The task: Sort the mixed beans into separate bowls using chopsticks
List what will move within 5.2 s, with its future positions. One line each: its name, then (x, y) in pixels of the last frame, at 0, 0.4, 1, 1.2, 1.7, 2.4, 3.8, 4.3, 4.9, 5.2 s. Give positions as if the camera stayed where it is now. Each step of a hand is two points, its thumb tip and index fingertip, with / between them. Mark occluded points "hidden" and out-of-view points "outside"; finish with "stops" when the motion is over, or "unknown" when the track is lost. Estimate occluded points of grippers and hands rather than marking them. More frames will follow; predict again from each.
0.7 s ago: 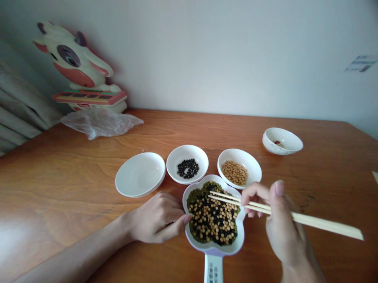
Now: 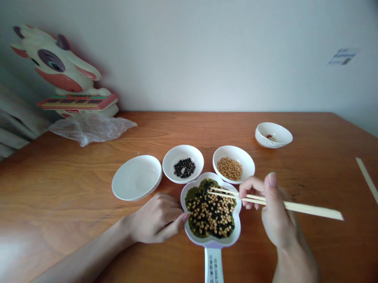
pair of wooden chopsticks: (276, 204) (276, 203) (302, 207) (304, 206) (278, 209) (274, 208) (273, 204) (276, 211) (265, 214) (261, 212)
yellow soybean: hidden (209, 190) (222, 169) hidden hidden hidden hidden hidden hidden hidden
right hand: (272, 179)/(244, 206) (272, 177)/(243, 204) (356, 192)/(275, 198) (340, 184)/(270, 187) (262, 181)/(240, 209) (262, 180)/(236, 197) (253, 175)/(237, 197) (271, 184)/(244, 213) (249, 187)/(233, 219) (249, 186)/(232, 218)

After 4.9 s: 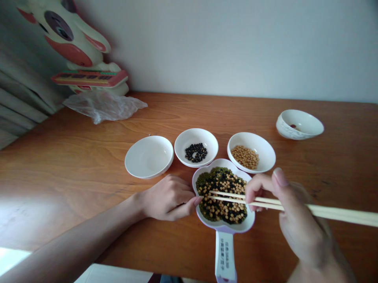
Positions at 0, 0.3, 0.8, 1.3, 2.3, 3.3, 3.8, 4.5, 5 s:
pair of wooden chopsticks: (294, 207) (288, 203) (288, 205) (286, 204) (285, 205) (290, 209) (285, 206) (335, 210) (355, 217)
flower-shaped dish with handle, holding mixed beans: (223, 196) (223, 196) (223, 196) (223, 196) (223, 196) (224, 195) (224, 196) (224, 205) (223, 205)
left hand: (199, 203)/(185, 211) (199, 202)/(186, 211) (200, 203)/(185, 212) (198, 204)/(185, 211) (194, 203)/(182, 211) (197, 188)/(182, 203) (197, 190)/(183, 205) (189, 193)/(184, 201) (175, 227)/(184, 220)
right hand: (276, 175)/(250, 207) (275, 175)/(249, 206) (291, 174)/(253, 206) (273, 173)/(246, 209) (268, 172)/(239, 205) (284, 176)/(252, 212) (275, 175)/(249, 212) (350, 173)/(276, 201) (358, 178)/(283, 203)

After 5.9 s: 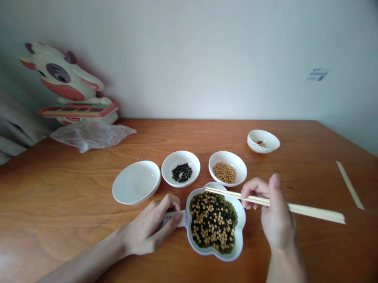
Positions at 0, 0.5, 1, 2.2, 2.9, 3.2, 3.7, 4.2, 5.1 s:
pair of wooden chopsticks: (275, 204) (262, 203) (265, 206) (267, 203) (266, 206) (264, 205) (263, 205) (264, 204) (271, 205)
flower-shaped dish with handle, holding mixed beans: (215, 222) (208, 217) (209, 218) (206, 211) stops
yellow soybean: hidden hidden hidden hidden hidden hidden hidden (203, 192) (206, 179)
left hand: (176, 217)/(177, 214) (170, 221)/(173, 219) (178, 231)/(179, 224) (188, 241)/(170, 226) (177, 222)/(166, 224) stops
right hand: (274, 179)/(244, 202) (258, 178)/(234, 205) (266, 179)/(239, 206) (263, 174)/(236, 196) (263, 182)/(234, 203) (258, 181)/(231, 202) (259, 180)/(232, 204) (260, 179)/(234, 203) (293, 181)/(247, 197)

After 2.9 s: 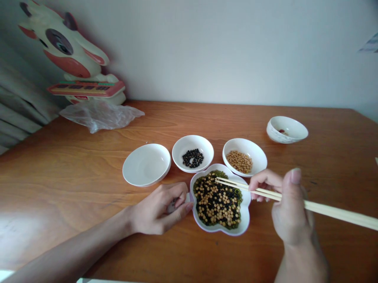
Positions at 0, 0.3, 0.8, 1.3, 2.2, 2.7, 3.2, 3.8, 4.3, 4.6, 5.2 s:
pair of wooden chopsticks: (297, 202) (295, 201) (294, 200) (294, 200) (306, 202) (320, 200) (289, 199) (288, 197) (280, 195) (294, 200) (328, 203)
yellow soybean: hidden hidden hidden (217, 180) (222, 167) hidden hidden hidden hidden hidden hidden
right hand: (297, 174)/(252, 195) (291, 173)/(249, 194) (292, 172)/(251, 195) (293, 172)/(253, 194) (346, 177)/(272, 190) outside/(299, 184) (283, 169)/(244, 193) (282, 168)/(245, 192) (273, 167)/(240, 191) (306, 172)/(252, 193) outside/(287, 181)

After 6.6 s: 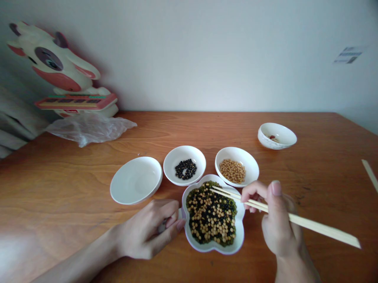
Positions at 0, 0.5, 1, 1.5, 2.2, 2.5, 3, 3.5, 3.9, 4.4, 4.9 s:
pair of wooden chopsticks: (285, 215) (288, 216) (276, 215) (292, 221) (271, 221) (275, 220) (277, 219) (268, 222) (264, 222) stops
black bean: (211, 188) (211, 174) (178, 160) hidden hidden hidden hidden hidden hidden hidden hidden
right hand: (276, 189)/(244, 210) (345, 202)/(260, 208) (324, 200)/(245, 198) (313, 198)/(260, 214) (273, 190)/(240, 219) (270, 190)/(240, 208) (270, 191)/(239, 214) (258, 192)/(233, 219) (250, 192)/(229, 221) (245, 190)/(227, 219) (248, 192)/(228, 220)

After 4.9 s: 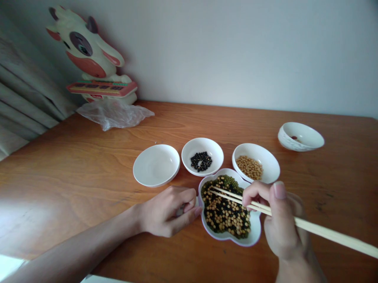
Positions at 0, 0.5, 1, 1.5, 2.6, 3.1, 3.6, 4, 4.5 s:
pair of wooden chopsticks: (294, 220) (294, 222) (292, 220) (298, 222) (296, 222) (284, 221) (283, 243) (315, 273) (312, 274)
right hand: (277, 187)/(248, 213) (277, 188)/(248, 214) (273, 187)/(246, 213) (288, 190)/(249, 213) (277, 188)/(247, 214) (343, 225)/(275, 228) (326, 259)/(276, 240) (336, 257)/(279, 239) (339, 263)/(270, 247)

